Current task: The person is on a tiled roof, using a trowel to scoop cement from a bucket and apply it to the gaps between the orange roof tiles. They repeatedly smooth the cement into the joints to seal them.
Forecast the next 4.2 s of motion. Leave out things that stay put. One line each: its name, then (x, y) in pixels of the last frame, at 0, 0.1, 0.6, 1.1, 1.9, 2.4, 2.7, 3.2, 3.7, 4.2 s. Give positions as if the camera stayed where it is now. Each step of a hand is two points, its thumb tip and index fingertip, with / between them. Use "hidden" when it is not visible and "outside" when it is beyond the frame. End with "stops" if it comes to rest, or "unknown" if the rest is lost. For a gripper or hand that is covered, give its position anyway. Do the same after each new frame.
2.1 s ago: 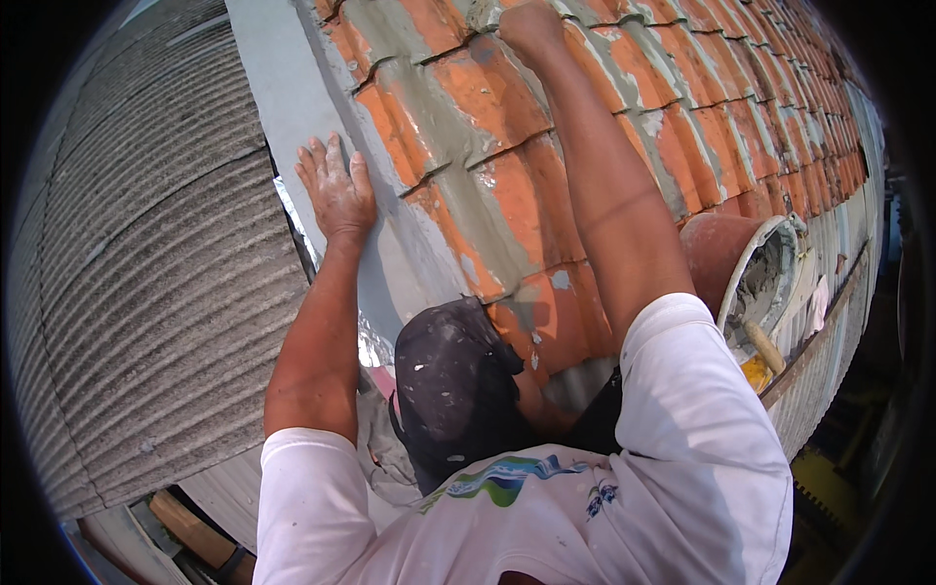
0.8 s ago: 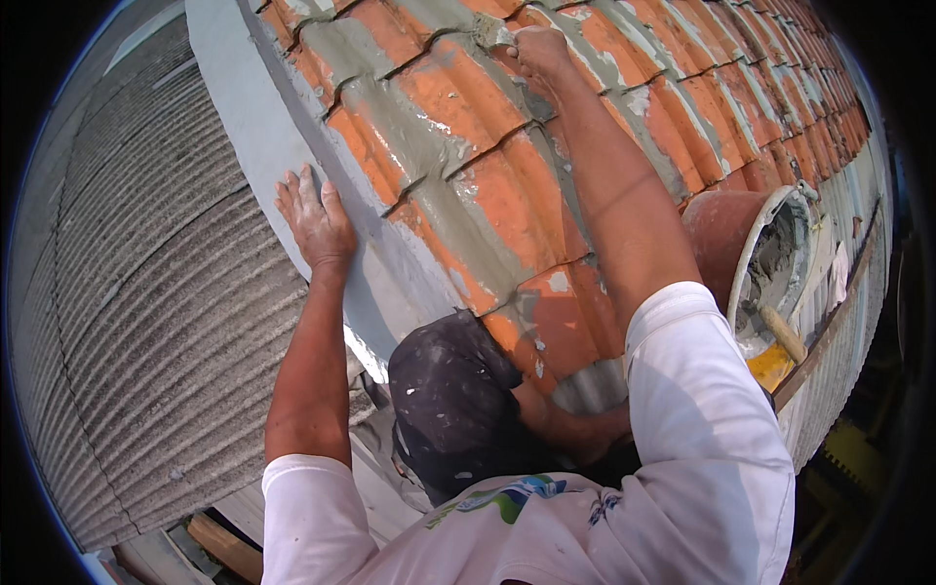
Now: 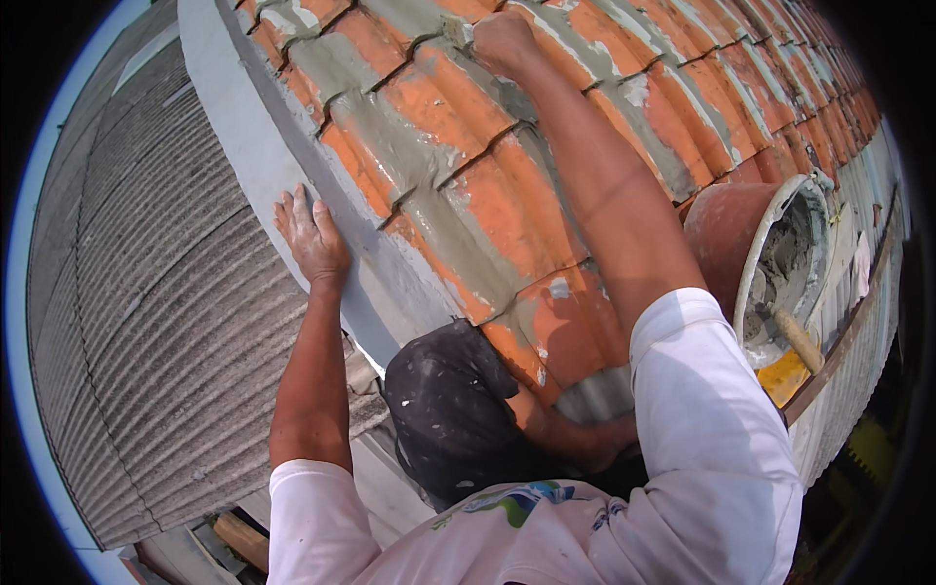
small cement-covered brush: (459, 32) (458, 25) (438, 17) (445, 46) (497, 59) (513, 72) (559, 103) (526, 108) (485, 128) (536, 121)
right hand: (484, 46)/(488, 45) (471, 33)/(473, 34) (448, 33)/(454, 35) (482, 43)/(471, 47) (519, 38)/(516, 43) (532, 48)/(532, 55) (584, 86)/(583, 90) (558, 119)/(553, 119) (510, 166)/(510, 156) (554, 135)/(547, 139)

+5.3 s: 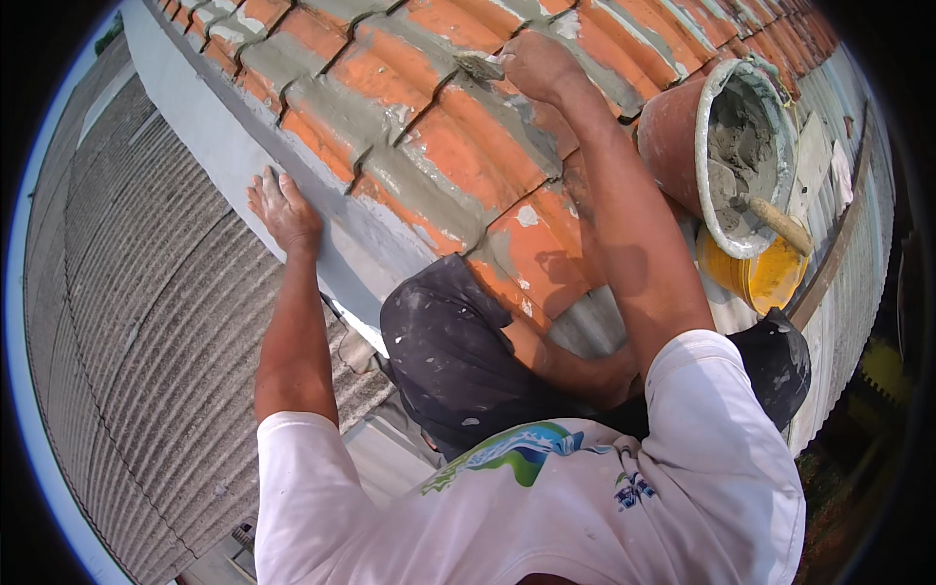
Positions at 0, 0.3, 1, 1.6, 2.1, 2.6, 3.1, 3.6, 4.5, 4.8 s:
small cement-covered brush: (481, 66) (462, 64) (412, 32) (457, 71) (504, 104) (796, 282) (763, 251) (826, 103) (488, 64) (499, 59)
right hand: (505, 58)/(506, 61) (488, 54)/(491, 58) (430, 23)/(432, 21) (475, 49)/(484, 49) (525, 79)/(534, 81) (818, 293)/(818, 297) (777, 267)/(782, 268) (860, 223)/(852, 198) (517, 68)/(519, 67) (510, 67)/(517, 79)

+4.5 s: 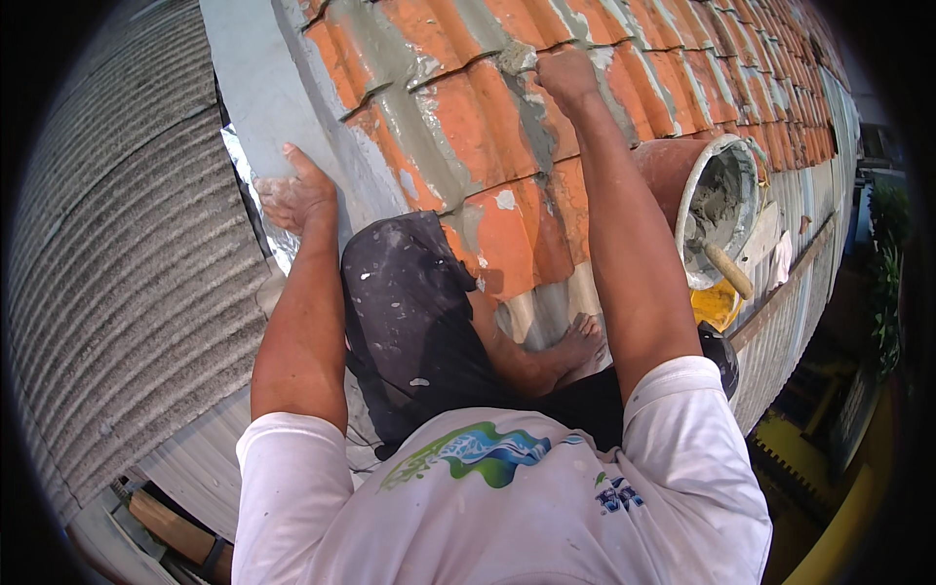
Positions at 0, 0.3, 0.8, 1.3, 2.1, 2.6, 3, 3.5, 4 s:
right hand: (543, 72)/(544, 73) (538, 69)/(538, 82) (548, 75)/(558, 75) (555, 49)/(558, 48) (541, 46)/(543, 49) (542, 74)/(543, 74) (550, 78)/(551, 77) (543, 86)/(542, 79) (562, 85)/(553, 87)

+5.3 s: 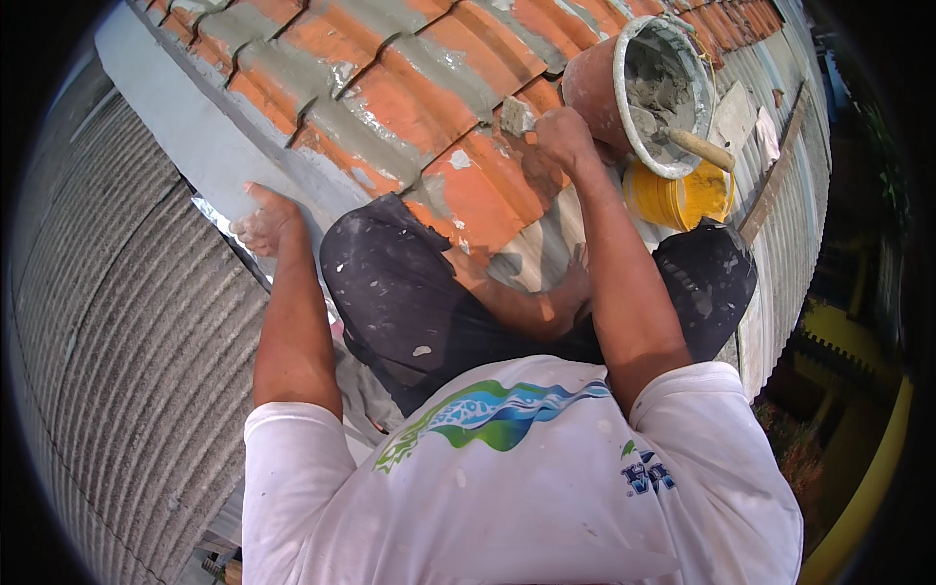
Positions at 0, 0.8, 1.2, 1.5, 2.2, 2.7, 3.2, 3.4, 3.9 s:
small cement-covered brush: (519, 120) (481, 137) (506, 121) (501, 119) (465, 97) (467, 70) (461, 56) (491, 100) (501, 119)
right hand: (539, 128)/(543, 130) (462, 167)/(462, 173) (517, 139)/(522, 142) (516, 144)/(519, 147) (495, 116)/(498, 116) (504, 86)/(499, 83) (495, 65)/(495, 63) (521, 111)/(518, 110) (517, 135)/(521, 139)

